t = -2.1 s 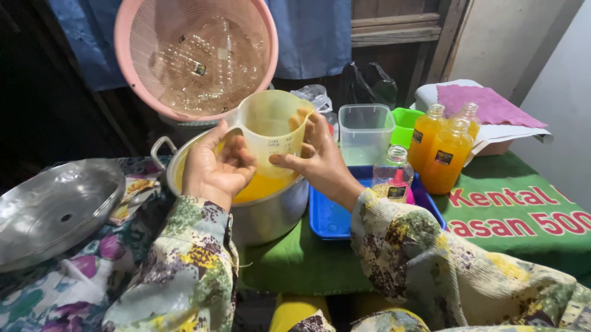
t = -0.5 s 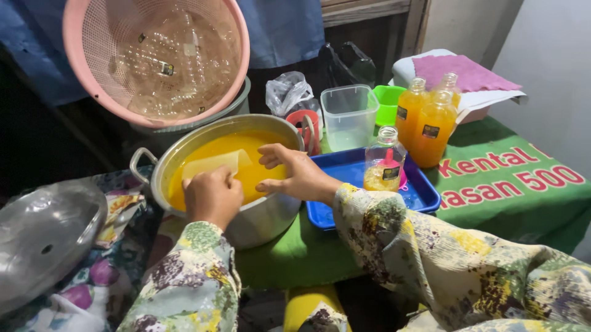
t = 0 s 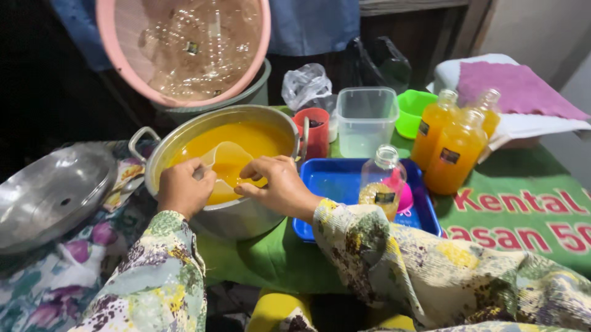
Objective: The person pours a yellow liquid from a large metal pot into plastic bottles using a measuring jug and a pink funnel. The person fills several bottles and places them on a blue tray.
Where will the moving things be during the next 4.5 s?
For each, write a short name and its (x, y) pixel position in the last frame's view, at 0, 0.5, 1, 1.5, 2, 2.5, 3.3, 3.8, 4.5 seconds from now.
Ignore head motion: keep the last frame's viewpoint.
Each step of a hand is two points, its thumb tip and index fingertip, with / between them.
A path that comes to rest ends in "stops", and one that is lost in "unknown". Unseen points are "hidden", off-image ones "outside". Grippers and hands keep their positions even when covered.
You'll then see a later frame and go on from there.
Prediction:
translucent plastic measuring jug: (224, 172) (224, 173) (231, 174) (232, 177) (229, 175) (227, 175) (227, 177) (233, 175) (236, 152)
clear plastic bottle with black label: (381, 185) (381, 185) (381, 185) (369, 207) (352, 208) (348, 208) (355, 207) (360, 205) (363, 208)
left hand: (211, 172)/(205, 170) (208, 170)/(197, 174) (213, 168)/(204, 172) (214, 168)/(205, 170) (210, 166)/(203, 172) (204, 166)/(200, 175) (203, 168)/(199, 175) (209, 157)/(207, 167) (207, 114)/(210, 121)
right hand: (238, 191)/(245, 178) (233, 194)/(239, 184) (365, 189)/(424, 174) (349, 223)/(385, 198) (340, 231)/(357, 202) (339, 237)/(357, 202) (339, 233)/(368, 203) (351, 235)/(375, 202) (350, 240)/(374, 210)

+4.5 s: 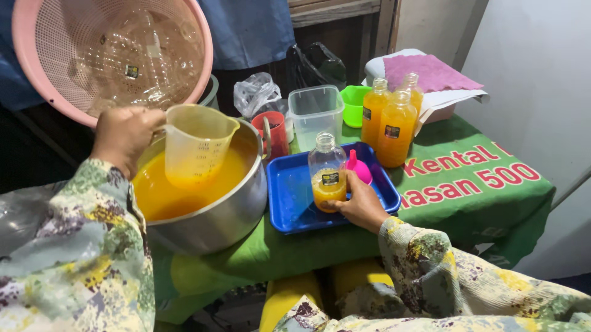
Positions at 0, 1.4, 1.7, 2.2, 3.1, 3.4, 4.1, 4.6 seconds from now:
translucent plastic measuring jug: (198, 146) (257, 130) (260, 129) (263, 129) stops
left hand: (161, 113)/(165, 121) (244, 86)/(235, 97) (248, 82)/(242, 92) (256, 81)/(249, 91) (263, 80)/(258, 87) stops

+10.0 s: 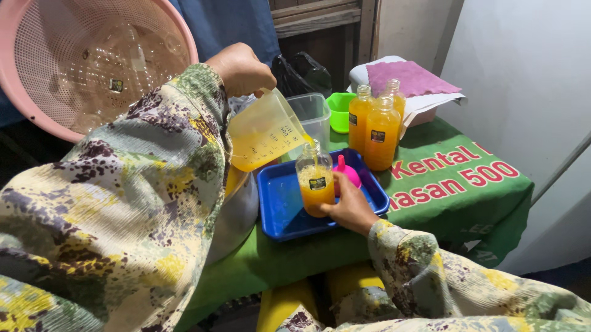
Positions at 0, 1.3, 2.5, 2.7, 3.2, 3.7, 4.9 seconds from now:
right hand: (319, 206)/(330, 171) (333, 154)/(357, 98) (336, 155)/(361, 102) (335, 155)/(359, 102) (334, 156)/(358, 104) (336, 156)/(360, 105) (346, 155)/(369, 106)

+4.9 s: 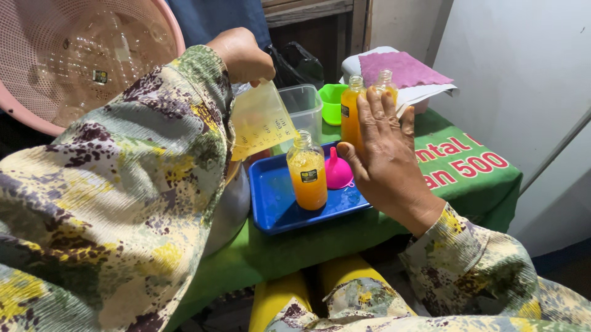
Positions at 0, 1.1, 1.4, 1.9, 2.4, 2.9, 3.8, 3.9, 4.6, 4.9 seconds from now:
translucent plastic measuring jug: (259, 121) (263, 118) (265, 118) (267, 118) (268, 116) (269, 116) (278, 110) (279, 110) (289, 111) (270, 90)
left hand: (263, 74)/(256, 80) (265, 73)/(260, 80) (267, 73)/(261, 81) (270, 75)/(264, 82) (272, 74)/(265, 81) (274, 74)/(267, 81) (286, 77)/(272, 77) (286, 76)/(274, 74) (295, 80)/(295, 75) (270, 50)/(258, 55)

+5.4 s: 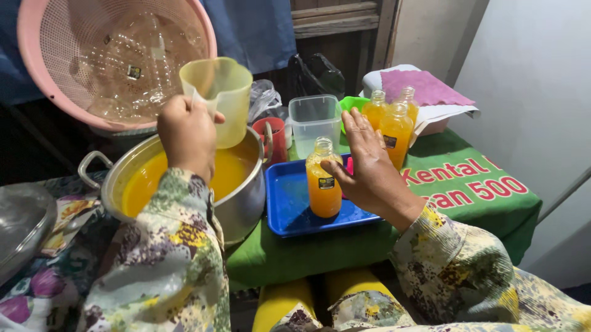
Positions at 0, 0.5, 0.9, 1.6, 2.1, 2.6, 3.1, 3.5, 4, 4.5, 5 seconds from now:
translucent plastic measuring jug: (218, 101) (221, 143) (223, 131) (305, 149) (307, 167) (323, 175) (317, 181) (311, 178) (314, 176) (313, 179) (319, 184)
clear plastic bottle with black label: (324, 179) (324, 179) (320, 177) (349, 174) (389, 149) (396, 151) (420, 140) (417, 135) stops
left hand: (199, 101)/(210, 111) (222, 159)/(224, 154) (233, 156)/(233, 151) (308, 170)/(309, 166) (307, 180)/(311, 180) (323, 182)/(327, 183) (315, 191)/(297, 178) (310, 194)/(295, 179) (315, 195)/(300, 181) (309, 203)/(297, 191) (296, 190)/(292, 206)
right hand: (324, 163)/(346, 112) (318, 171)/(340, 121) (305, 181)/(323, 142) (336, 166)/(355, 136) (380, 138)/(397, 116) (388, 141)/(407, 124) (410, 131)/(426, 113) (412, 131)/(428, 112) (415, 131)/(442, 101) (319, 193)/(332, 204) (337, 191)/(344, 189)

